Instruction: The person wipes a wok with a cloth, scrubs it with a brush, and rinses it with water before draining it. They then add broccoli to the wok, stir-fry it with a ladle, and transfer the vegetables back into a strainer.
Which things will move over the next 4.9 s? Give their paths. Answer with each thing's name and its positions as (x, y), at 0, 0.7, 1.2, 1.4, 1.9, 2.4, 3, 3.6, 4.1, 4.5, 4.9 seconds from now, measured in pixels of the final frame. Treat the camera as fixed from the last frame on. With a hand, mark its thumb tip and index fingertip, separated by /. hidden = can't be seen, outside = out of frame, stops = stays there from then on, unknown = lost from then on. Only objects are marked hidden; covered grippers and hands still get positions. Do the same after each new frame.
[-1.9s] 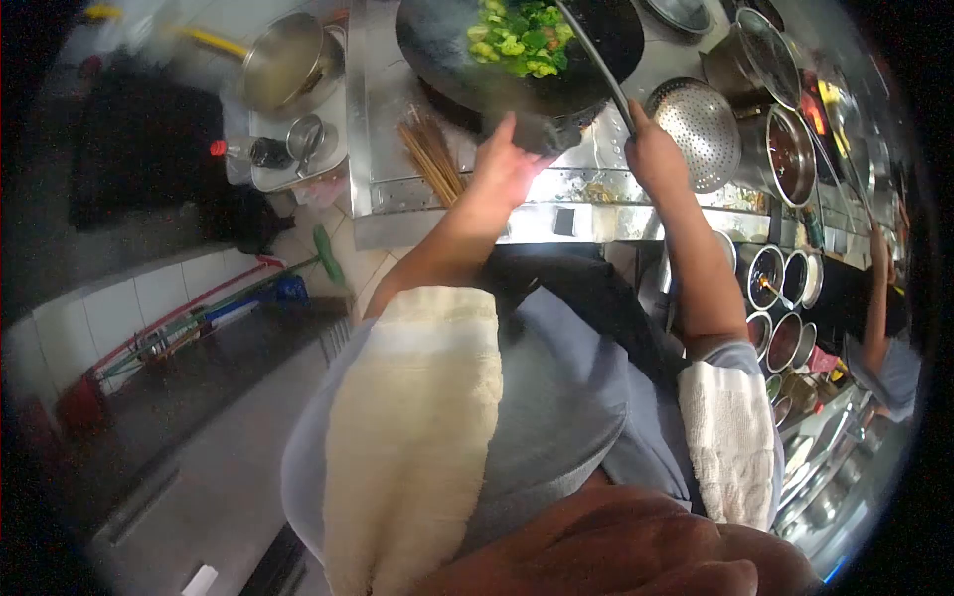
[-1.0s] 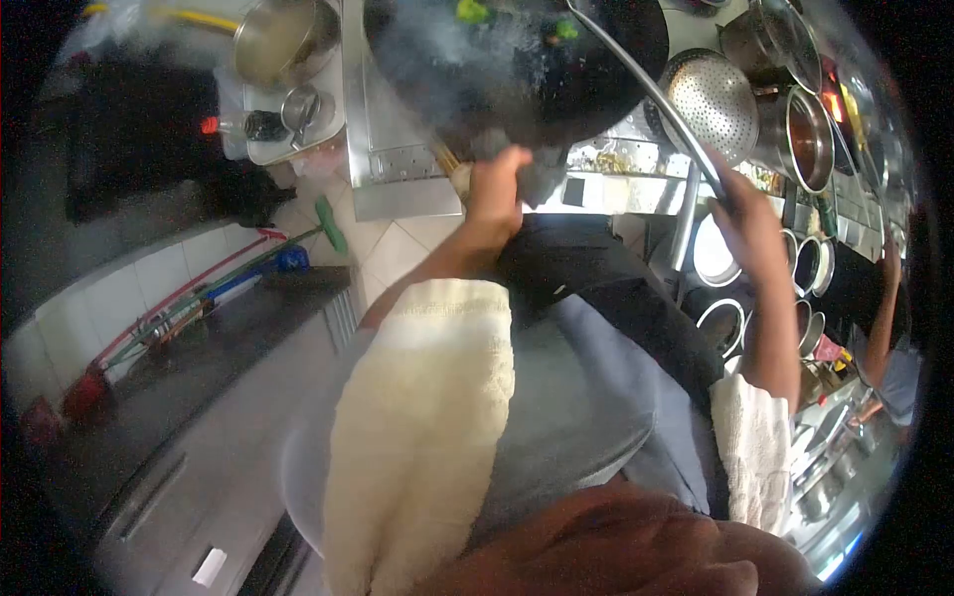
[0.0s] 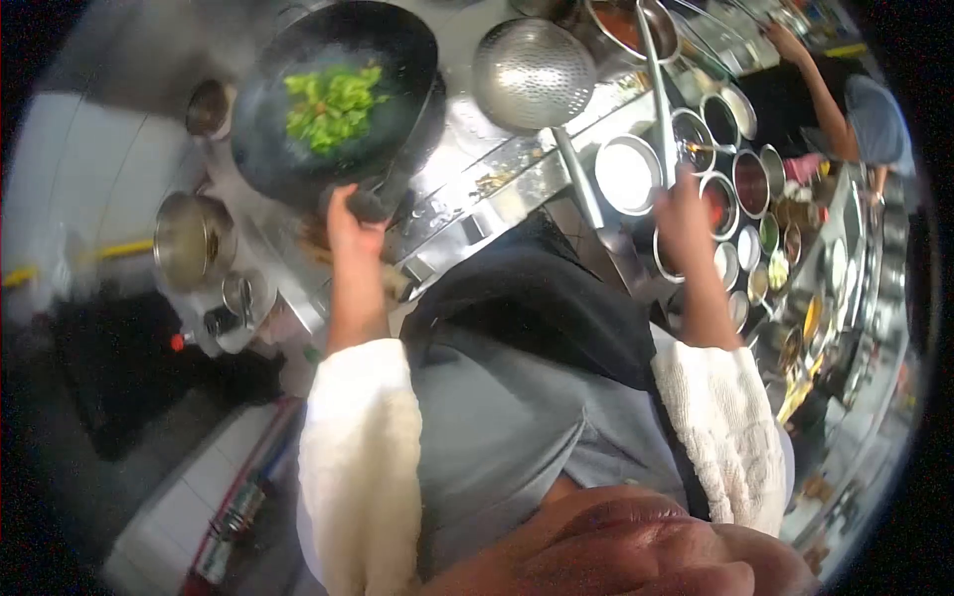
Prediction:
black wok: (335, 104) (329, 132) (332, 151) (336, 159) (326, 150) (319, 125) (320, 134) (337, 159) (325, 151) stops
long metal ladle with wooden grip: (659, 89) (630, 39) (450, 147) (405, 138) (413, 136) (417, 113) (405, 144) (412, 123) (445, 155) (420, 127) (425, 109)
dark gray cloth: (365, 204) (373, 199) (396, 229) (388, 218) (373, 230) (374, 200) (382, 215) (397, 249) (385, 239) (394, 252) (378, 242)
broccoli florets: (331, 106) (317, 117) (315, 133) (311, 147) (302, 137) (325, 124) (327, 126) (298, 120) (314, 132) (279, 96) (316, 139)
left hand: (352, 185)/(363, 178) (338, 177)/(354, 166) (379, 205)/(380, 199) (379, 218)/(387, 214) (358, 208)/(369, 206) (358, 183)/(367, 182) (388, 224)/(385, 211) (412, 270)/(393, 244) (364, 211)/(376, 206) (378, 246)/(384, 242) (376, 226)/(382, 230)
right hand: (662, 193)/(671, 171) (712, 175)/(698, 136) (622, 179)/(567, 134) (539, 169)/(489, 136) (551, 148)/(498, 120) (567, 182)/(535, 141) (559, 177)/(504, 144) (541, 166)/(492, 134) (626, 186)/(566, 150) (567, 230)/(539, 177) (482, 180)/(469, 136)

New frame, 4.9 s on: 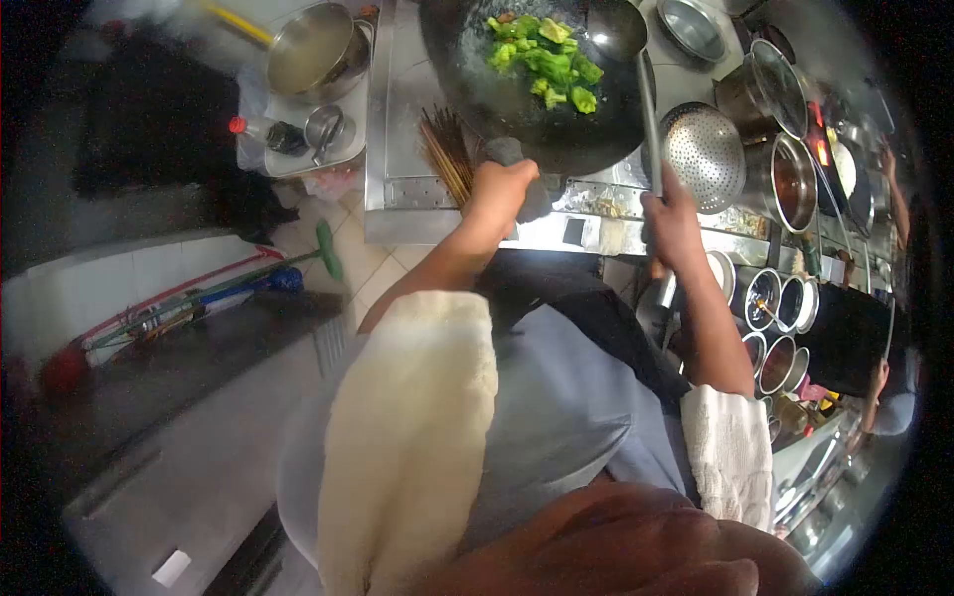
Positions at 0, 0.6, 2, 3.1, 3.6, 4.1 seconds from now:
black wok: (537, 77) (568, 211) (560, 296) (509, 404) (516, 377) (560, 405)
long metal ladle with wooden grip: (648, 119) (532, 379) (586, 578) (508, 461) (449, 422) (532, 594)
dark gray cloth: (522, 179) (435, 301) (409, 281) (418, 369) (411, 346) (421, 373)
broccoli florets: (544, 61) (574, 196) (567, 278) (532, 418) (480, 363) (614, 590)
left hand: (532, 165)/(532, 172) (438, 289)/(448, 278) (409, 285)/(411, 287) (431, 381)/(425, 370) (424, 354)/(419, 348) (441, 379)/(442, 372)
right hand: (649, 202)/(658, 165) (508, 437)/(511, 385) (553, 566)/(571, 576) (447, 472)/(480, 472) (419, 473)/(427, 442) outside/(510, 588)

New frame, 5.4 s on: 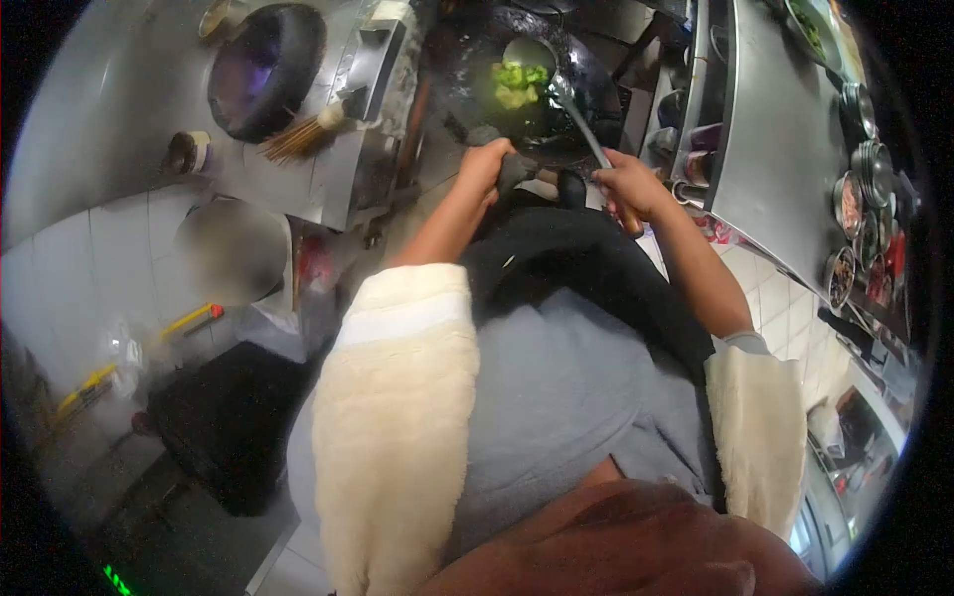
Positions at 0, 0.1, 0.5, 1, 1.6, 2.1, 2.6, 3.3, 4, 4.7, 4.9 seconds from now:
black wok: (534, 86) (517, 91) (513, 98) (533, 88) (544, 93) (536, 94) (521, 100) (503, 64) (271, 52) (280, 51) (278, 48)
long metal ladle with wooden grip: (578, 122) (552, 139) (560, 143) (829, 103) (783, 115) (571, 127) (545, 138) (825, 104) outside outside outside
dark gray cloth: (510, 164) (503, 167) (469, 198) (476, 188) (501, 191) (521, 162) (498, 170) (447, 214) (322, 89) (341, 63) (335, 60)
broccoli florets: (517, 83) (490, 104) (470, 93) (578, 60) (574, 73) (526, 87) (469, 98) (821, 28) (821, 28) hidden hidden
left hand: (511, 143)/(513, 155) (503, 149)/(506, 160) (479, 184)/(487, 187) (484, 188)/(487, 184) (508, 179)/(512, 189) (523, 146)/(531, 155) (505, 164)/(508, 169) (458, 194)/(450, 182) (305, 76)/(305, 80) (319, 61)/(328, 62) (317, 54)/(324, 58)
right hand: (596, 173)/(590, 158) (582, 178)/(571, 172) (637, 198)/(605, 189) (816, 124)/(812, 104) (778, 184)/(785, 157) (585, 163)/(592, 169) (609, 177)/(584, 173) (817, 125)/(834, 113) (617, 30)/(605, 18) outside outside

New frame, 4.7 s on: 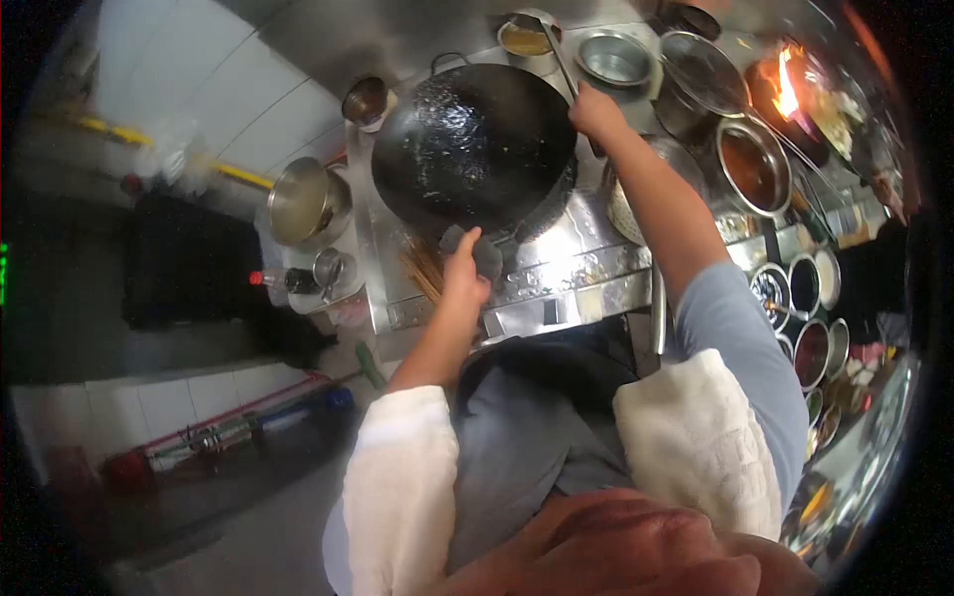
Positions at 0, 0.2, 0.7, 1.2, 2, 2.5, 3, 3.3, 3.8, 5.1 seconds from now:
black wok: (474, 149) (474, 148) (478, 146) (471, 162) (467, 159) (474, 161) (467, 164) (461, 173) stops
long metal ladle with wooden grip: (563, 67) (546, 58) (628, 86) (645, 101) (632, 118) (626, 80) (638, 146) (591, 209) (420, 217) (389, 263)
dark gray cloth: (480, 253) (477, 255) (481, 256) (481, 251) (471, 264) (492, 258) (478, 263) (426, 348) (420, 366) (416, 341)
bamboo wok brush: (425, 271) (425, 271) (425, 271) (425, 271) (425, 271) (425, 271) (425, 271) (425, 271) (425, 271) (440, 228)
left hand: (471, 230)/(477, 233) (474, 232)/(476, 233) (470, 228)/(477, 228) (482, 230)/(489, 229) (483, 277)/(476, 256) (460, 239)/(481, 235) (466, 247)/(477, 245) (421, 335)/(427, 327) (420, 365)/(415, 356) (409, 338)/(413, 324)
right hand: (571, 109)/(575, 102) (560, 95)/(564, 99) (629, 119)/(631, 117) (671, 116)/(652, 117) (633, 169)/(643, 147) (638, 81)/(632, 85) (670, 177)/(643, 170) (610, 278)/(606, 251) (452, 295)/(438, 249) (481, 291)/(470, 239)

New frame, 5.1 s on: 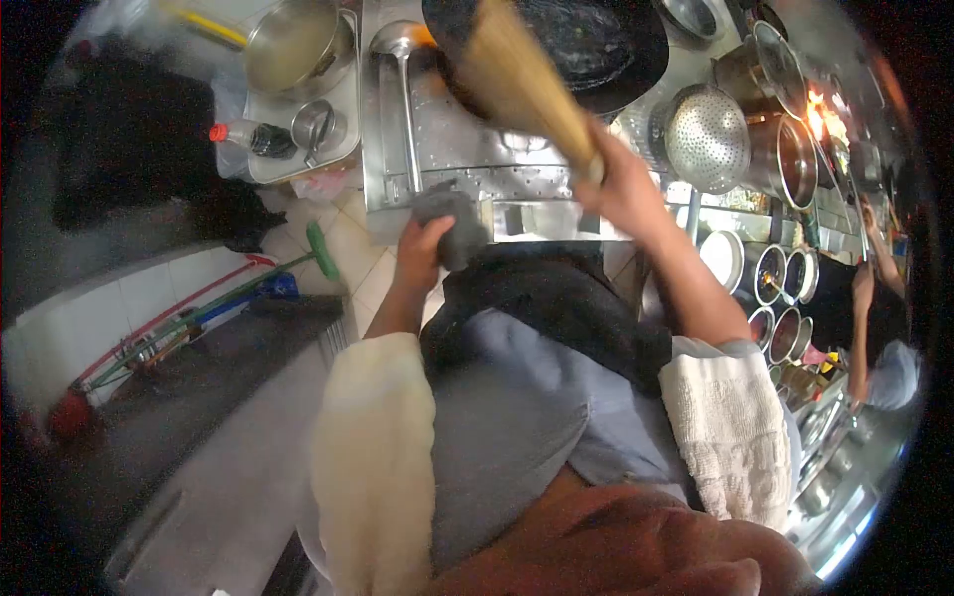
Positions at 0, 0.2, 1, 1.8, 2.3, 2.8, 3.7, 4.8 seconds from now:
black wok: (559, 48) (559, 48) (546, 31) (545, 25) (547, 27) (567, 16) stops
dark gray cloth: (455, 223) (549, 159) (567, 140) (558, 134) (559, 131) (564, 145) stops
bamboo wok brush: (534, 89) (574, 51) outside (510, 44) (519, 48) (525, 39) outside (579, 88)
left hand: (449, 219)/(449, 201) (541, 169)/(536, 148) (549, 113)/(559, 115) (547, 109)/(557, 111) (543, 109)/(560, 111) (550, 117)/(560, 115) (544, 107)/(561, 111) (540, 107)/(557, 118)
right hand: (583, 177)/(588, 114) (619, 100)/(607, 57) outside (574, 66)/(552, 44) (593, 71)/(573, 59) (577, 78)/(571, 63) (597, 38)/(596, 30) (622, 83)/(609, 74)

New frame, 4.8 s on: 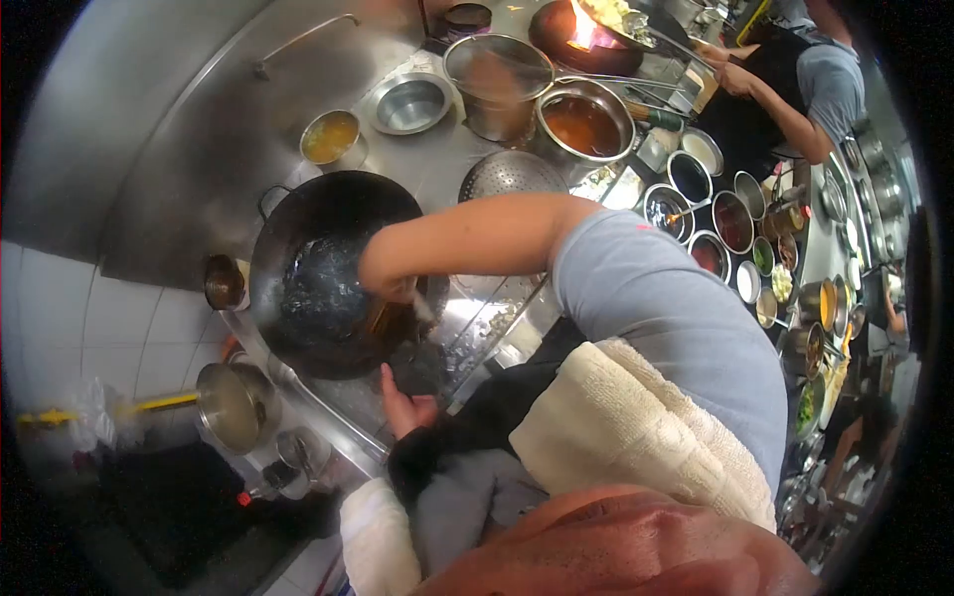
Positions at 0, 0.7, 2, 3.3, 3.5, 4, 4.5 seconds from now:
black wok: (335, 276) (340, 273) (336, 322) (330, 317) (339, 320) (338, 317) (333, 285)
bamboo wok brush: (391, 316) hidden (324, 284) (343, 343) (354, 327) (309, 276) (321, 301)
right hand: (402, 292)/(393, 290) (379, 255)/(375, 243) (361, 279)/(350, 269) (380, 322)/(345, 319) (384, 291)/(354, 303) (347, 265)/(340, 254) (365, 301)/(332, 303)

